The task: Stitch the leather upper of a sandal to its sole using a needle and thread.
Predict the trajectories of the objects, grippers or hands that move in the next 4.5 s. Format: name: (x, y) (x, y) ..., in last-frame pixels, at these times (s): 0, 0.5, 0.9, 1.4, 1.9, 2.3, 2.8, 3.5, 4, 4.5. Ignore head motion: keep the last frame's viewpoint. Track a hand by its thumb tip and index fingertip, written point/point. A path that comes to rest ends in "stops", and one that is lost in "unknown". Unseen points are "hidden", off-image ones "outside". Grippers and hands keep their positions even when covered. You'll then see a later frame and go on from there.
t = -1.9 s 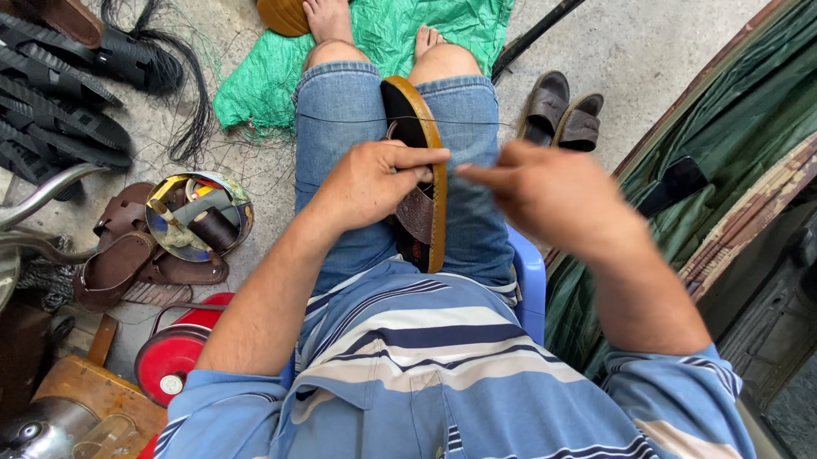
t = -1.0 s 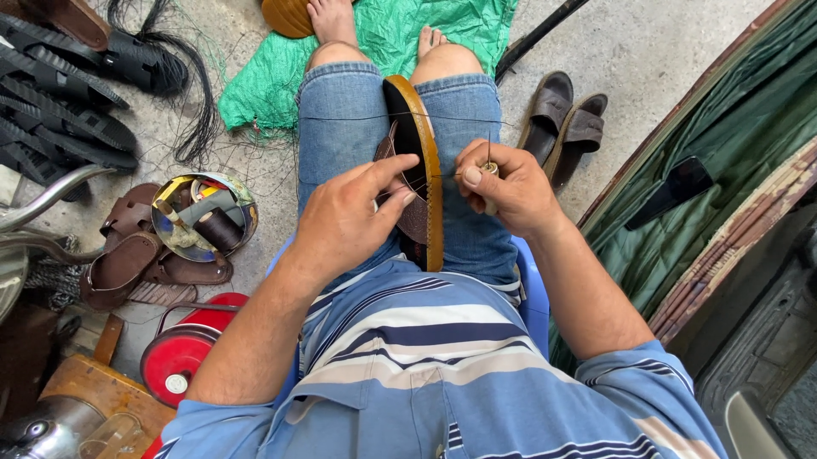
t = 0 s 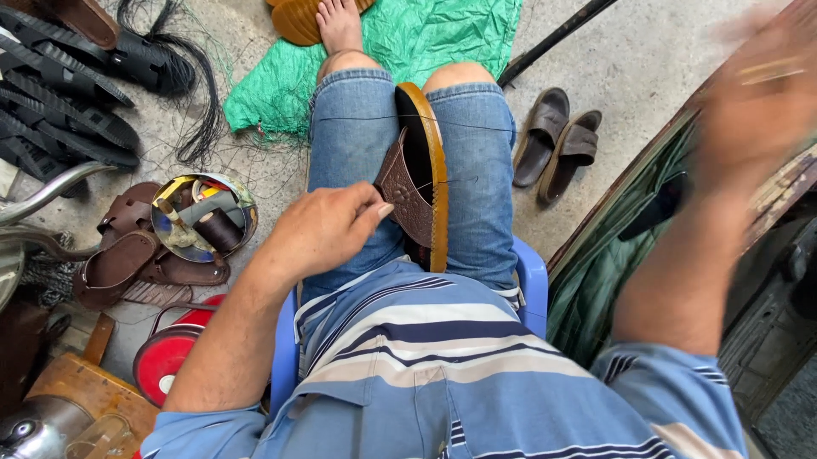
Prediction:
brass-handled stitching awl: (768, 71) (484, 173) (488, 182) (478, 183) (467, 184) (460, 181) (452, 177) (453, 176) (529, 167) (512, 165)
black stitching thread: (466, 175) (444, 176) (442, 180) (448, 175) (403, 182) (370, 186) (333, 191) (421, 176) (484, 164) (460, 170)
left hand: (380, 209)/(378, 212) (344, 199)/(373, 197) (414, 186)/(424, 166) (75, 97)/(104, 91) (430, 193)/(425, 178) (441, 186)/(442, 185) (440, 190)/(442, 188) (420, 186)/(423, 151) (434, 176)/(459, 145) (435, 197)/(448, 143)
right hand: (699, 91)/(693, 75) (452, 167)/(448, 167) (451, 178)/(447, 175) (597, 102)/(575, 71) (474, 189)/(445, 175) (477, 188)/(450, 174) (469, 187)/(452, 175) (465, 189)/(448, 174) (536, 182)/(515, 150) (474, 174)/(478, 161)

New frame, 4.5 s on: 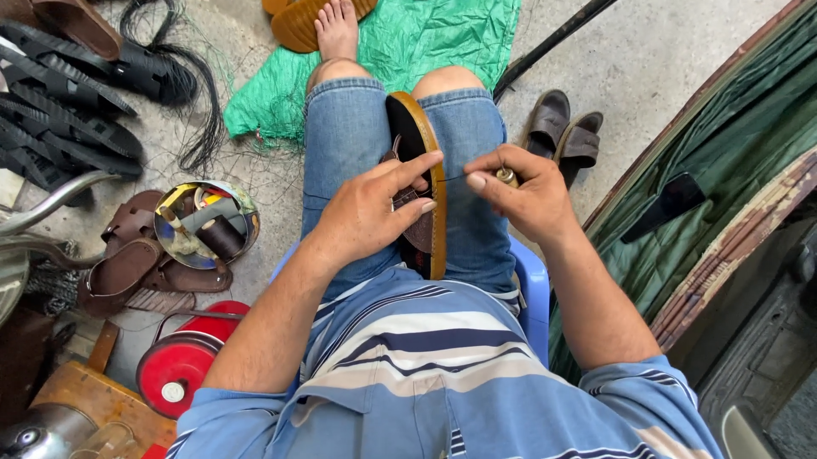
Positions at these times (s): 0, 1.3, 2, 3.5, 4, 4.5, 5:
brass-handled stitching awl: (504, 173) (803, 89) (488, 175) (447, 182) (441, 179) stops
black stitching thread: (453, 179) (455, 178) (444, 179) hidden (313, 183) (407, 190) (415, 184)
left hand: (428, 206)/(439, 153) (383, 196)/(378, 195) (345, 187)/(368, 159) (416, 193)/(416, 182) (428, 194)/(429, 189) (392, 198)/(393, 197) (408, 180)/(414, 155)
right hand: (467, 182)/(471, 170) outside (450, 176)/(450, 167) (465, 190)/(431, 179) (469, 188)/(439, 175) (457, 190)/(431, 178) (455, 189)/(433, 177)

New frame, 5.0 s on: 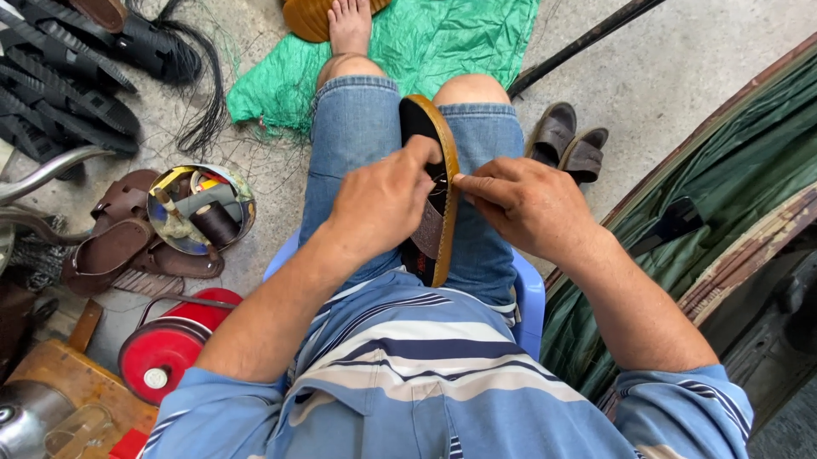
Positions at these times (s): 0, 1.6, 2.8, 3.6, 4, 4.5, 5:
brass-handled stitching awl: (458, 182) hidden hidden (476, 178) (471, 179) (465, 179) (480, 180)
black stitching thread: (435, 189) (464, 173) hidden hidden (345, 157) (341, 161) (337, 166)
left hand: (428, 184)/(438, 159) (425, 194)/(402, 193) (417, 176)/(420, 167) (444, 189)/(442, 184) (452, 191)/(452, 186) (443, 194)/(446, 191) (440, 181)/(448, 169)
right hand: (475, 197)/(454, 183) (754, 76)/(765, 72) (501, 165)/(484, 139) (487, 181)/(463, 172) (495, 183)/(466, 173) (479, 189)/(462, 176) (476, 193)/(459, 181)

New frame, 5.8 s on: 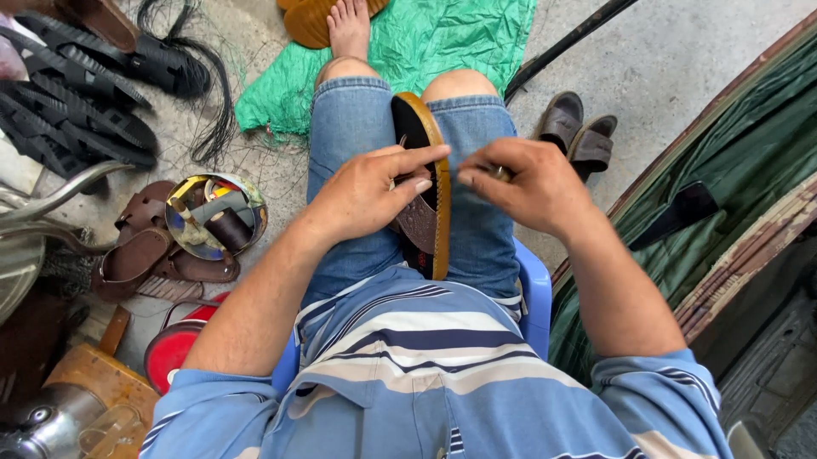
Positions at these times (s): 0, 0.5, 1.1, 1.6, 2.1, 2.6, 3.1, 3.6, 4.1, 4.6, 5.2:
brass-handled stitching awl: (499, 172) (459, 189) (656, 86) (489, 165) (489, 163) (460, 170) (459, 167) (457, 166) (456, 165) (458, 166) (520, 146)
black stitching thread: (453, 173) (443, 172) (434, 171) (442, 168) (403, 167) (364, 166) (319, 159) (327, 164) (427, 177) (436, 169) (462, 158)
left hand: (420, 180)/(445, 145) (398, 197)/(406, 145) (408, 197)/(394, 208) (414, 185)/(416, 151) (444, 199)/(449, 143) (318, 148)/(319, 127) (437, 182)/(430, 176) (445, 183)/(442, 179) (406, 186)/(403, 184) (425, 173)/(439, 134) (429, 174)/(452, 127)
right hand: (466, 175)/(463, 154) (436, 187)/(424, 178) (622, 93)/(615, 80) (447, 164)/(444, 159) (445, 172)/(451, 168) (476, 171)/(443, 161) (476, 168)/(445, 162) (474, 168)/(451, 163) (473, 171)/(459, 165) (473, 176)/(462, 165) (475, 159)/(475, 149)

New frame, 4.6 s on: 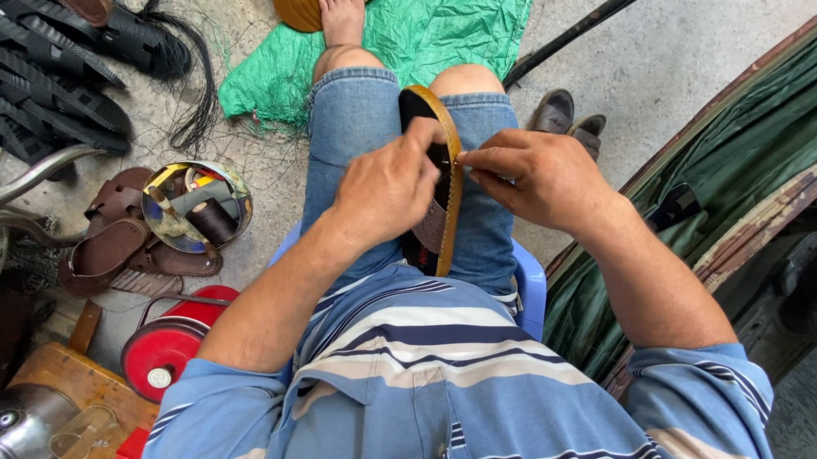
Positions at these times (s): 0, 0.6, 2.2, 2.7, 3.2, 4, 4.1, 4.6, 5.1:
brass-handled stitching awl: (462, 163) (525, 145) hidden (502, 138) (507, 152) (462, 154) (465, 156) (460, 156) (455, 156)
black stitching thread: (440, 166) (467, 156) hidden (457, 143) (450, 151) (421, 162) (424, 166) hidden hidden
left hand: (429, 170)/(445, 131) (434, 171)/(459, 124) (409, 170)/(409, 143) (421, 198)/(435, 200) (422, 162)/(430, 144) (396, 165)/(401, 139) (434, 176)/(426, 160) (446, 172)/(444, 167) (441, 174)/(443, 169)
right hand: (476, 175)/(467, 163) (479, 157)/(479, 147) unknown

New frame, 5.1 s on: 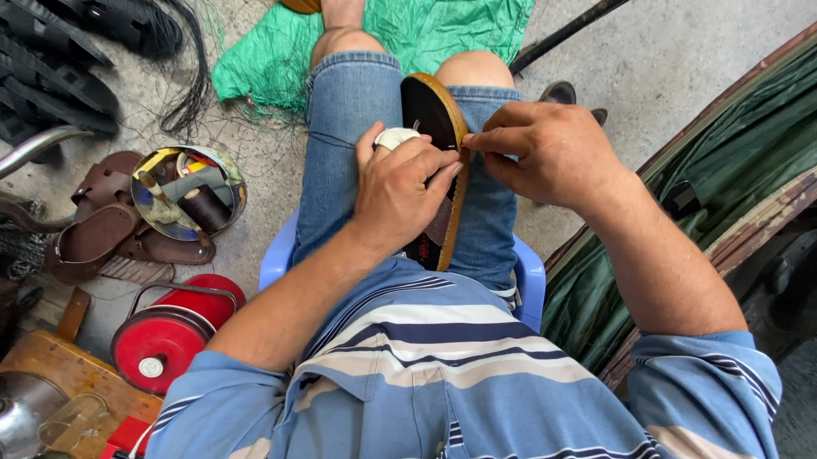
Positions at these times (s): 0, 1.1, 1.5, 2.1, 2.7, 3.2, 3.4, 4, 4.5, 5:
brown leather sandal with tan sole: (437, 171) (438, 169) (437, 167) (439, 163) (439, 163) (439, 163) (439, 163) (439, 163) (439, 163) (456, 25)
brass-handled stitching awl: (468, 147) (524, 144) (526, 122) (535, 127) (468, 152) (488, 145) (494, 143) (519, 134) (517, 128) outside
black stitching thread: hidden (484, 138) (471, 133) (479, 121) (430, 150) (438, 145) (441, 143) (451, 137) (449, 136) hidden
left hand: (453, 165)/(454, 160) (446, 135)/(469, 103) (443, 163)/(460, 113) (455, 130)/(463, 119) (425, 150)/(424, 99) (395, 134)/(398, 121) (400, 160)/(398, 154) (430, 154)/(431, 121) (430, 144)/(438, 121) (395, 104)/(411, 100)
right hand: (484, 153)/(474, 146) (529, 160)/(506, 115) (486, 135)/(486, 117) (490, 139)/(489, 119) (459, 152)/(450, 142) outside (794, 63)/(763, 67) (475, 131)/(475, 127) (473, 130)/(473, 125) (457, 7)/outside

